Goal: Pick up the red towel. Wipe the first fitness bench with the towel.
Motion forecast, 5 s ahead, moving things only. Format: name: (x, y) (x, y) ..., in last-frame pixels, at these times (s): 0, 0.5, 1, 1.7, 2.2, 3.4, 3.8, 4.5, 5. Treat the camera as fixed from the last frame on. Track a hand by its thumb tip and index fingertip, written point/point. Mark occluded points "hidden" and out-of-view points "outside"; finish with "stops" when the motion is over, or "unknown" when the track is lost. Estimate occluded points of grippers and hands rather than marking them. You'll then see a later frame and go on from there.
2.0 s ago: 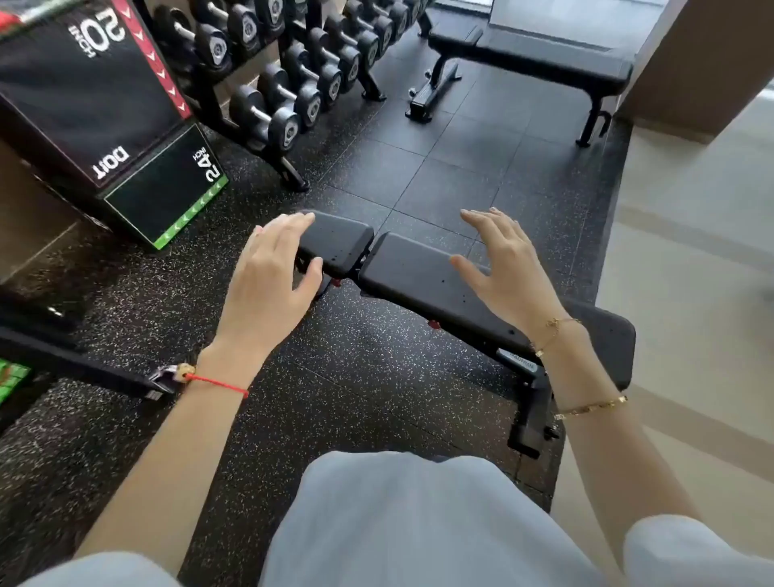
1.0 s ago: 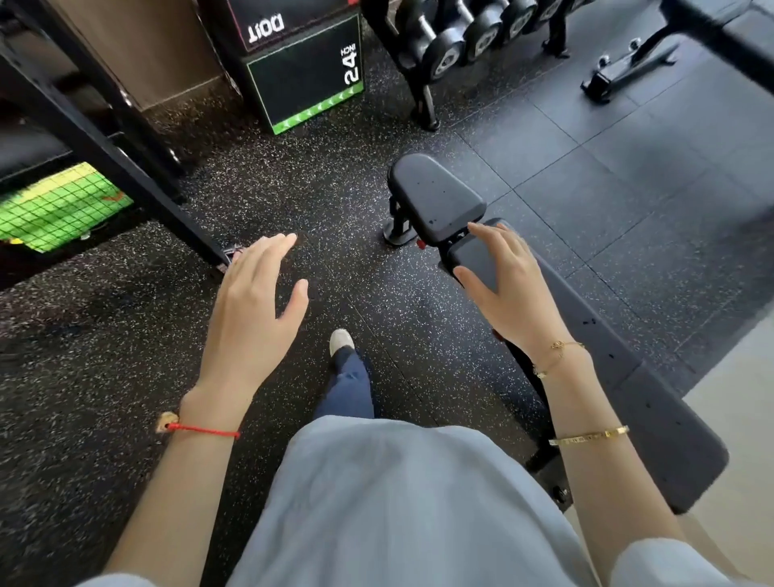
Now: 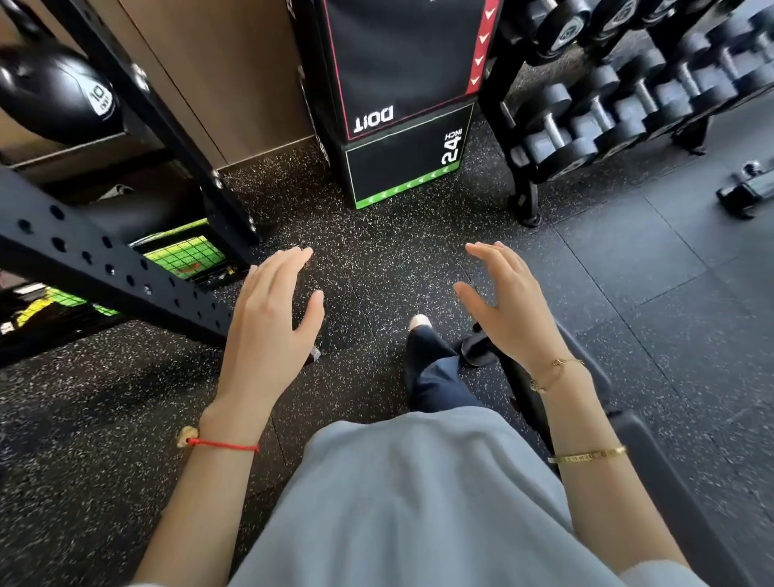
red towel: outside outside outside outside outside outside outside (434, 1) (476, 110)
left hand: (315, 292)/(306, 250) (328, 63)/(314, 34) outside outside outside outside outside outside (462, 42)/(481, 41)
right hand: (460, 284)/(470, 248) (443, 42)/(446, 17) outside outside outside outside outside outside (474, 87)/(501, 75)

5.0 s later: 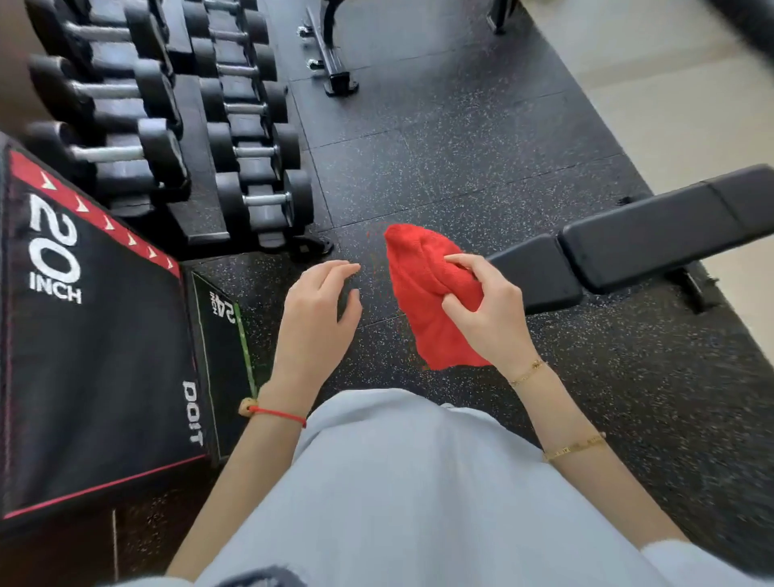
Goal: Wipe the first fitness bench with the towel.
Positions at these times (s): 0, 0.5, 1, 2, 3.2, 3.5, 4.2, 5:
red towel: (433, 297) (569, 277) (597, 251) (550, 271) (544, 287) (542, 269) (531, 291) (543, 278)
left hand: (350, 294)/(353, 269) (487, 263)/(491, 244) (520, 226)/(525, 209) (512, 283)/(510, 271) (488, 286)/(485, 276) (489, 287)/(486, 275) (486, 289)/(484, 277) (493, 288)/(489, 276)
right hand: (449, 298)/(445, 263) (588, 277)/(587, 247) (613, 250)/(616, 226) (559, 268)/(552, 252) (528, 294)/(521, 278) (522, 271)/(518, 254) (513, 295)/(506, 277) (527, 274)/(524, 257)

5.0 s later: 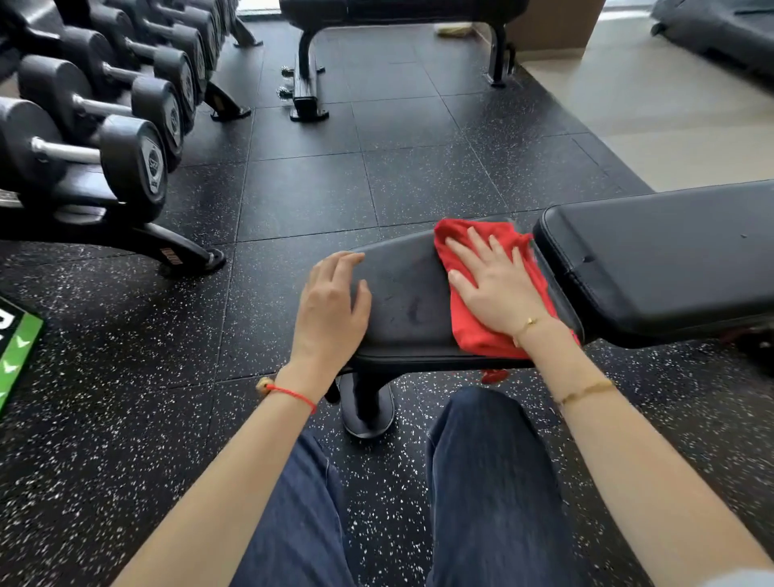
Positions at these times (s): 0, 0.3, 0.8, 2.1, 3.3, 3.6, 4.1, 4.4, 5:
red towel: (493, 288) (499, 304) (461, 297) (486, 317) (479, 297) (405, 291) (482, 283) (490, 316) (484, 299)
left hand: (359, 286)/(357, 258) (381, 285)/(376, 266) (375, 291)/(377, 267) (377, 290)/(376, 268) (372, 290)/(374, 270) (337, 296)/(340, 269) (359, 292)/(362, 267) (395, 285)/(397, 264) (401, 290)/(402, 270)
right hand: (453, 273)/(451, 238) (460, 301)/(456, 258) (427, 286)/(413, 250) (458, 307)/(438, 278) (450, 276)/(435, 248) (367, 280)/(353, 252) (453, 263)/(442, 235) (464, 300)/(448, 266) (458, 285)/(440, 254)

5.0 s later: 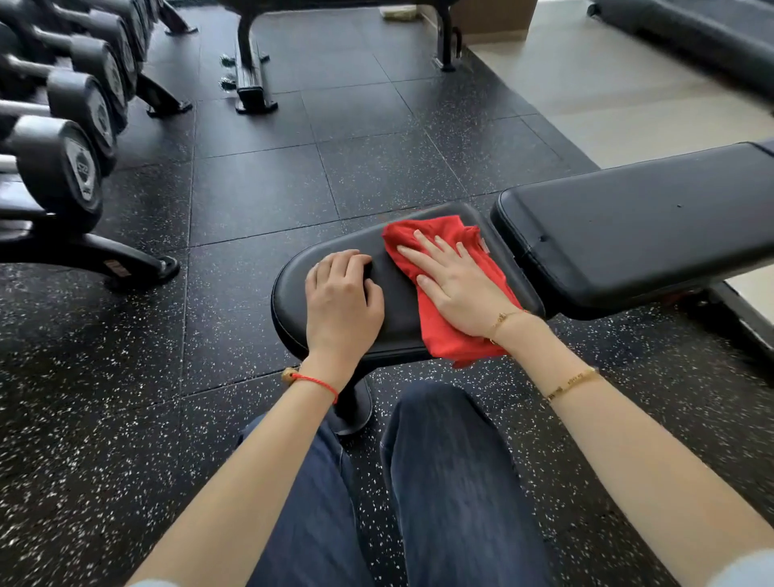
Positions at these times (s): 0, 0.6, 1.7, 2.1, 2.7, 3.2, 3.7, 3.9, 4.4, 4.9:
red towel: (449, 286) (438, 265) (467, 258) (475, 254) (506, 239) (605, 252) (577, 256) (588, 238) (602, 245) (587, 232)
left hand: (365, 284)/(365, 263) (368, 287)/(363, 263) (432, 277)/(423, 255) (434, 278)/(428, 256) (440, 269)/(435, 252) (523, 253)/(511, 236) (516, 259)/(507, 241) stops
right hand: (422, 274)/(402, 244) (409, 258)/(395, 227) (446, 251)/(422, 227) (454, 245)/(427, 227) (497, 222)/(473, 196) (584, 245)/(561, 219) (554, 255)/(527, 236) (569, 226)/(547, 203) (581, 234)/(560, 209) (578, 236)/(553, 203)

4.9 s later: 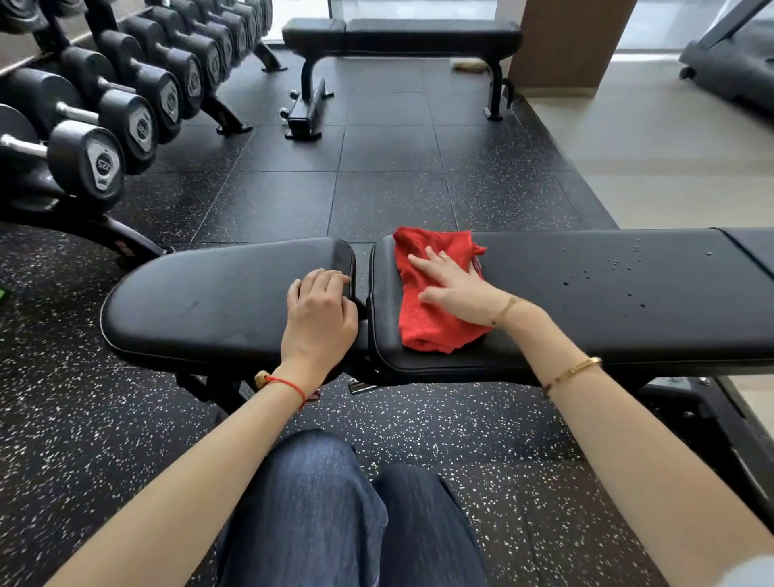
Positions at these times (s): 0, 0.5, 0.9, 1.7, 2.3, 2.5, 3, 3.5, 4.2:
red towel: (438, 288) (430, 277) (498, 278) (458, 271) (439, 278) (407, 307) (504, 270) (545, 291) (565, 293)
left hand: (343, 301)/(346, 285) (343, 303)/(346, 286) (345, 305)/(347, 288) (347, 305)/(347, 287) (347, 304)/(348, 285) (343, 305)/(346, 287) (355, 295)/(363, 277) (440, 304)/(446, 289) (437, 307)/(444, 289)
right hand: (420, 290)/(410, 252) (398, 279)/(396, 245) (475, 275)/(470, 245) (427, 269)/(425, 240) (411, 274)/(406, 243) (386, 308)/(372, 275) (479, 264)/(475, 237) (524, 287)/(514, 258) (545, 286)/(536, 257)

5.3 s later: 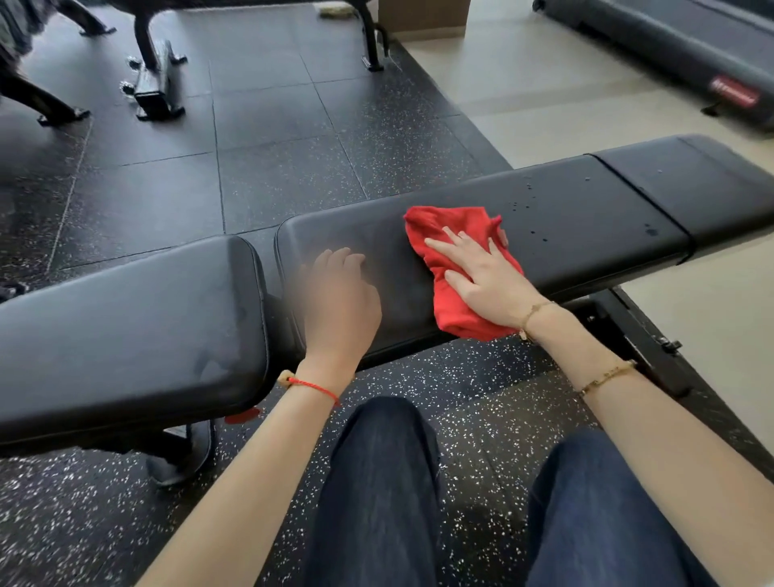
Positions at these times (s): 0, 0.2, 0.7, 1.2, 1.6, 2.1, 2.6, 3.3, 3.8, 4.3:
red towel: (463, 269) (492, 237) (475, 249) (461, 250) (470, 216) (509, 229) (509, 246) (540, 238) (498, 222) (528, 196)
left hand: (357, 285)/(357, 260) (368, 279)/(365, 260) (372, 276)/(370, 261) (373, 277)/(373, 260) (377, 271)/(374, 259) (373, 272)/(371, 259) (431, 255)/(415, 232) stops
right hand: (449, 272)/(428, 238) (472, 236)/(457, 207) (460, 257)/(434, 229) (449, 258)/(419, 232) (454, 222)/(429, 197) (497, 233)/(469, 209) (494, 253)/(467, 227) (523, 245)/(498, 217) (482, 228)/(458, 203) (508, 198)/(490, 174)

